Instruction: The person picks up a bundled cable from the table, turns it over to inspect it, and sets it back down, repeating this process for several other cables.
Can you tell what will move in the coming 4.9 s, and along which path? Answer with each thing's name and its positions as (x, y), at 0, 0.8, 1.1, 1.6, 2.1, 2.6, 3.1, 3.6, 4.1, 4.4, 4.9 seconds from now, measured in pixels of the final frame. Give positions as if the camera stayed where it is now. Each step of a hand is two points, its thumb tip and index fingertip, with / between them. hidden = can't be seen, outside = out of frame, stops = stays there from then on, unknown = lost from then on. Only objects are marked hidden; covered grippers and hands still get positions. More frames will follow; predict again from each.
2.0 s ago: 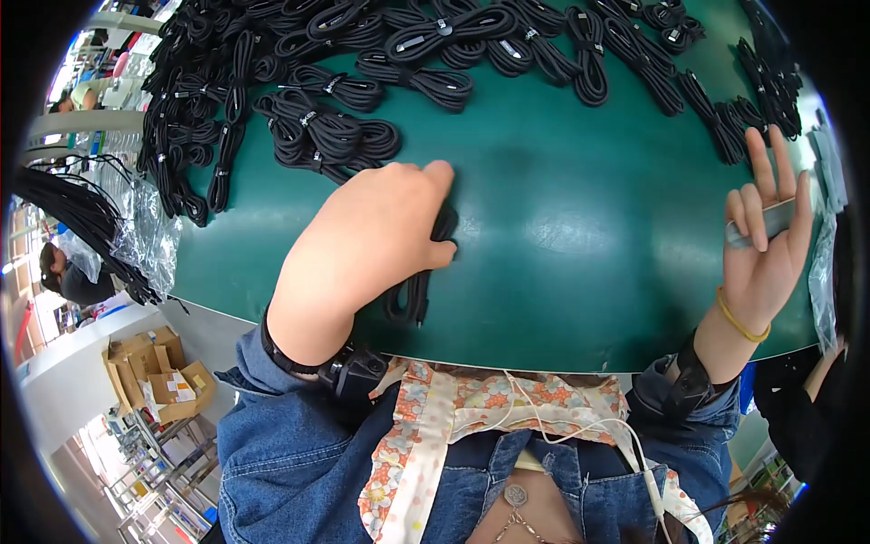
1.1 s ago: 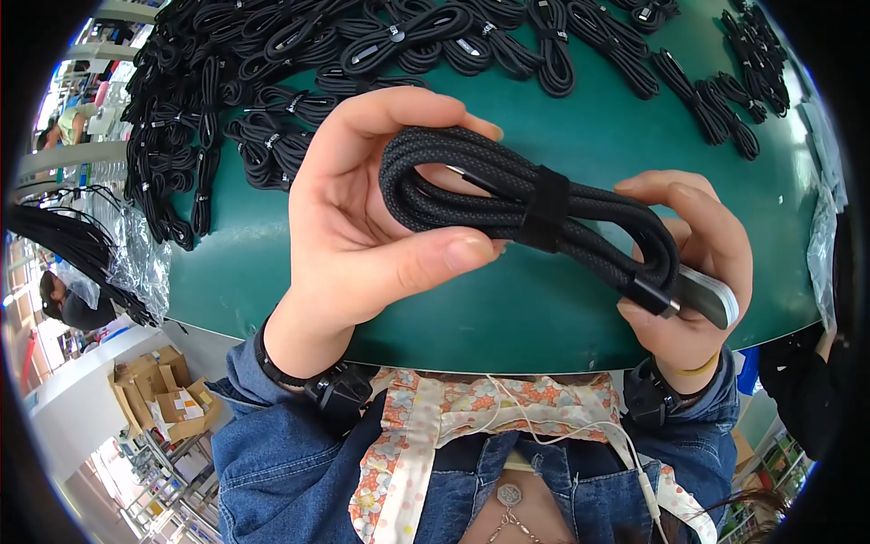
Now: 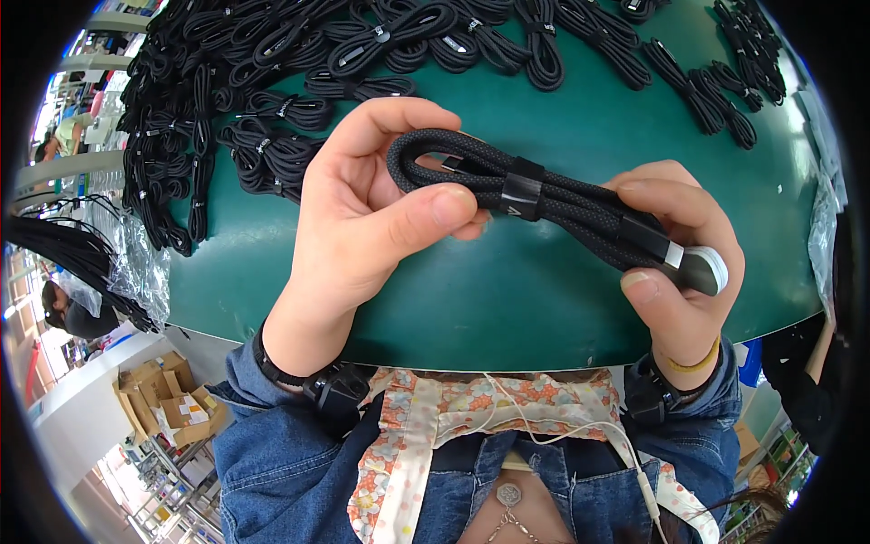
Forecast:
small gray hand tool with white end: (697, 269) (710, 261) (711, 260) (730, 225) (704, 207) (753, 179) (696, 203) (676, 263) (686, 267) (676, 256) (678, 234)
bundled black braided cable: (527, 194) (566, 206) (569, 210) (573, 199) (568, 197) hidden hidden hidden hidden hidden hidden
bundled black braided cable: (390, 38) (390, 38) (390, 38) (390, 38) (390, 38) (378, 34) (438, 134) (518, 225) (522, 238) (503, 244) (488, 211)
left hand: (462, 201)/(451, 113) (484, 174)/(501, 156) (480, 155)/(503, 169) (482, 186)/(513, 185) (452, 195)/(498, 174) (384, 91)/(367, 46) (419, 161)/(417, 123) (475, 225)/(484, 206) (485, 237)/(451, 245) (498, 262)/(391, 258) (507, 271)/(395, 114)
right hand: (632, 287)/(628, 187) (670, 276)/(639, 197) (674, 271)/(642, 198) (703, 190)/(655, 151) (690, 167)/(640, 152) (784, 125)/(758, 81) (683, 162)/(656, 100) (608, 272)/(608, 176) (616, 277)/(620, 178) (618, 272)/(601, 167) (647, 228)/(600, 232)

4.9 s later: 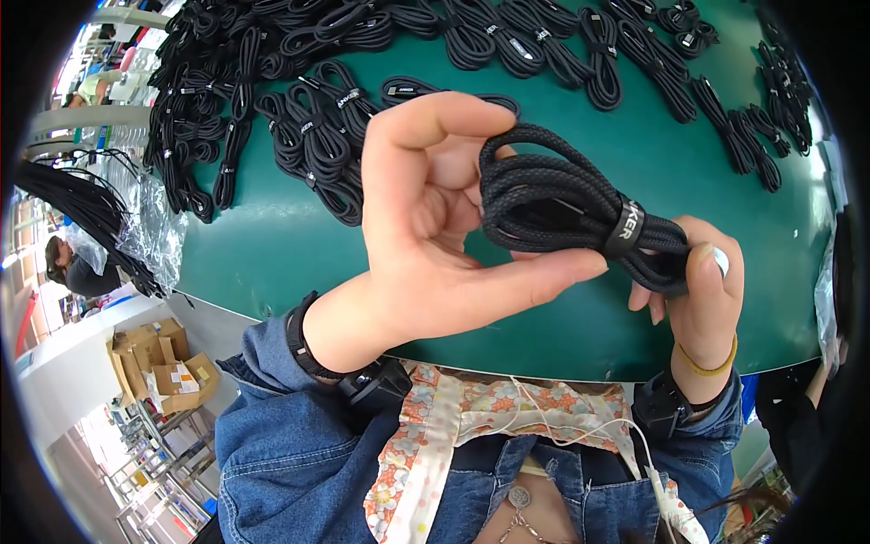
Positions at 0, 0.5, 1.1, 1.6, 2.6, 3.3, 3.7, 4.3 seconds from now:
small gray hand tool with white end: (715, 262) (753, 250) (744, 241) (716, 291) (733, 269) (713, 270) (731, 268) (714, 233)
bundled black braided cable: (587, 218) (642, 246) hidden hidden hidden hidden hidden hidden
bundled black braided cable: (446, 95) (446, 95) (533, 146) (587, 236) (624, 244) (604, 247) (609, 257) (604, 257)
left hand: (571, 277)/(508, 106) (508, 209)/(538, 114) (501, 180)/(522, 111) (575, 318)/(562, 162) (551, 229)/(581, 188) (530, 176)/(560, 190) (548, 221)/(565, 212) (518, 144)/(528, 163)
right hand: (691, 254)/(645, 251) (720, 244)/(681, 224) (760, 205)/(733, 146) (642, 325)/(672, 192) (716, 268)/(662, 258) (685, 261)/(643, 228) (703, 262)/(649, 227) (695, 228)/(662, 211)

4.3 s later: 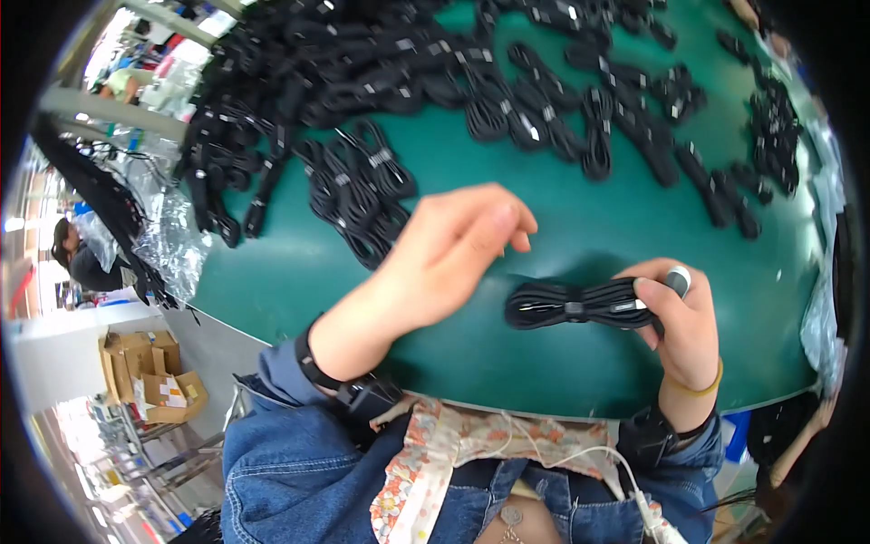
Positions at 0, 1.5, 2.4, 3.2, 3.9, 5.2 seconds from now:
small gray hand tool with white end: (676, 283) hidden hidden (571, 280) (571, 290) (612, 346)
pair of bundled black cables: hidden hidden hidden hidden (384, 131) (524, 244)

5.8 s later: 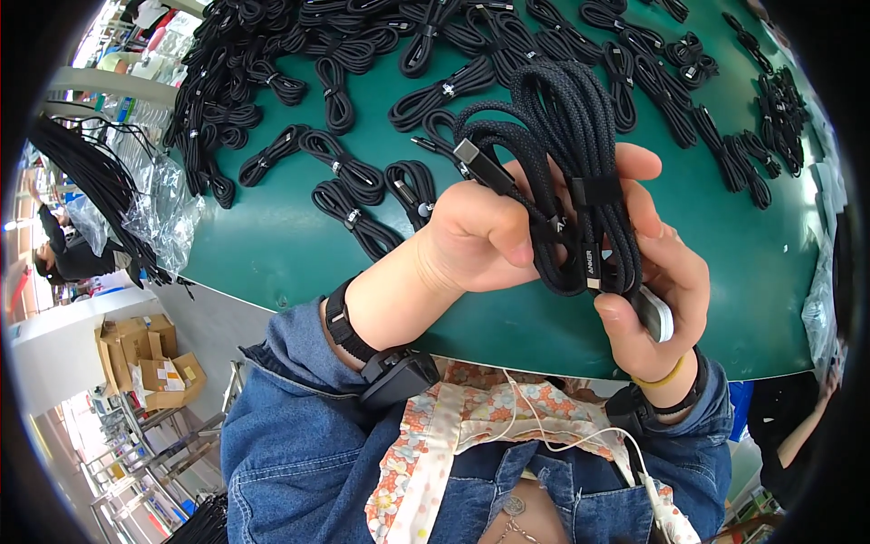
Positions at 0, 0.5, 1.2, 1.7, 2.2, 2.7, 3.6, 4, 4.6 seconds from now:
small gray hand tool with white end: (652, 313) (637, 301) (613, 302) (641, 277) (616, 299) (627, 304) (625, 301) (617, 300) (748, 206)
pair of bundled black cables: (564, 184) (562, 182) (566, 181) (547, 170) (590, 132) (625, 158) (627, 157) (644, 163) hidden
left hand: (512, 256)/(647, 152) (533, 291)/(659, 172) (522, 231)/(632, 134) (545, 175)/(602, 118) (572, 149)/(605, 114) (602, 199)/(604, 129) (612, 213)/(614, 123) (615, 246)/(630, 142) (588, 207)/(616, 151)
right hand: (592, 301)/(639, 228) (591, 290)/(635, 234) (621, 272)/(643, 197) (597, 252)/(625, 189) (636, 243)/(625, 204) (708, 271)/(628, 222) (710, 267)/(640, 222) (642, 261)/(635, 197) (772, 125)/(761, 131)

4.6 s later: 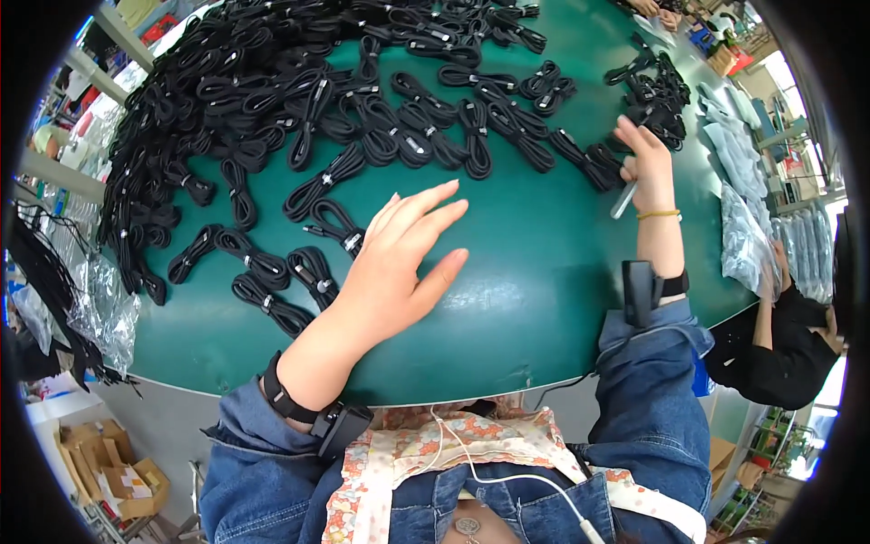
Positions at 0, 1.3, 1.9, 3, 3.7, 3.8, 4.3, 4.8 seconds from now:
small gray hand tool with white end: (625, 199) (544, 276) (544, 307) (517, 305) hidden hidden hidden hidden
pair of bundled black cables: (590, 160) (435, 253) (452, 273) (459, 247) (457, 263) (457, 264) (456, 259) hidden
left hand: (453, 254)/(464, 202) (444, 283)/(485, 220) (457, 328)/(510, 255) (459, 280)/(440, 177) (482, 310)/(420, 183) (477, 313)/(424, 189) (473, 302)/(418, 179) (434, 230)/(432, 185)
right hand: (632, 119)/(627, 128) (488, 294)/(492, 234) (483, 321)/(515, 270) (556, 216)/(534, 185) (587, 229)/(549, 190) (582, 225)/(546, 191) (578, 206)/(544, 186) (494, 153)/(524, 112)

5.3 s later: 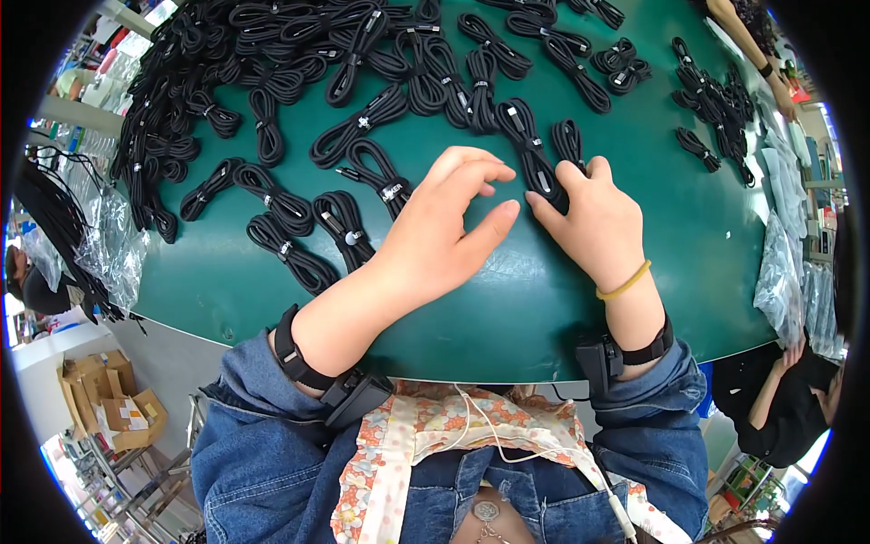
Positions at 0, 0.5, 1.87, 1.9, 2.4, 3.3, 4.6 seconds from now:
small gray hand tool with white end: hidden hidden (542, 306) (544, 307) (522, 334) (535, 337) hidden
pair of bundled black cables: (546, 156) (530, 195) (518, 210) (519, 211) (520, 216) (455, 225) (490, 219)
left hand: (506, 213)/(508, 176) (514, 209)/(489, 147) (512, 229)/(533, 185) (508, 224)/(534, 180) (507, 234)/(530, 184) (437, 197)/(514, 168) (524, 265)/(525, 179)
right hand: (550, 204)/(574, 190) (527, 275)/(555, 256) (603, 254)/(579, 173) (611, 250)/(579, 174) (628, 236)/(562, 193) (628, 237)/(557, 195) (489, 325)/(525, 206)

